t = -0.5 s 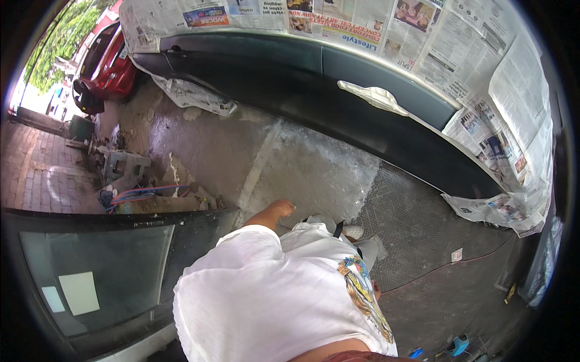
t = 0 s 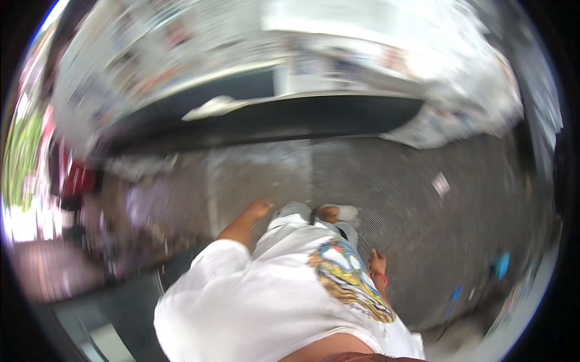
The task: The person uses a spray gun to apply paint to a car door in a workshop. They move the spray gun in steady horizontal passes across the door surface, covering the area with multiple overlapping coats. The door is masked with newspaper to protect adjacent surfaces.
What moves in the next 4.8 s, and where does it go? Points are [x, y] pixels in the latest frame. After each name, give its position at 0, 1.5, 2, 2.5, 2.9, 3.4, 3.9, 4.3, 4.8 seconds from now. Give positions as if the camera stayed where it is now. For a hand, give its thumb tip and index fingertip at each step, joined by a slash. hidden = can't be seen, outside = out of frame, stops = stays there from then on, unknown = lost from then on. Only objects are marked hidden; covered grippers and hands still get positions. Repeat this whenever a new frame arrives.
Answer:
left hand: [273, 209]/[269, 209] [483, 164]/[477, 160] [492, 163]/[486, 162] [514, 114]/[510, 114] [499, 87]/[495, 90] [485, 48]/[481, 49] [481, 25]/[480, 27] [487, 25]/[484, 26] [495, 20]/[493, 20]
right hand: [372, 250]/[375, 252] [481, 250]/[475, 257] [532, 211]/[531, 216] [524, 190]/[522, 195] [529, 93]/[529, 96] [512, 52]/[511, 53] [506, 39]/[506, 42] [510, 29]/[510, 30] [519, 58]/[519, 62]

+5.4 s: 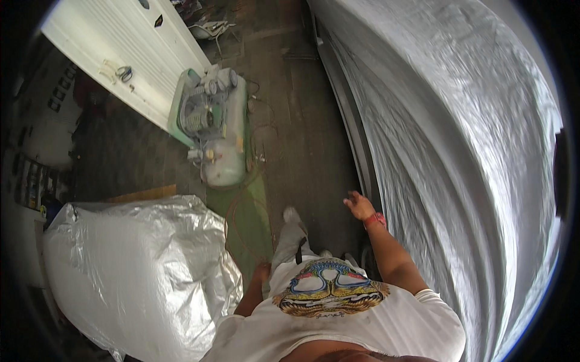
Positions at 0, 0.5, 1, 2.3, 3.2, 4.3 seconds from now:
left hand: [270, 264]/[269, 262] [252, 151]/[251, 157] [256, 96]/[255, 100] [229, 23]/[229, 26] outside outside
right hand: [345, 201]/[351, 194] [362, 167]/[366, 168] [326, 73]/[335, 77] outside outside outside

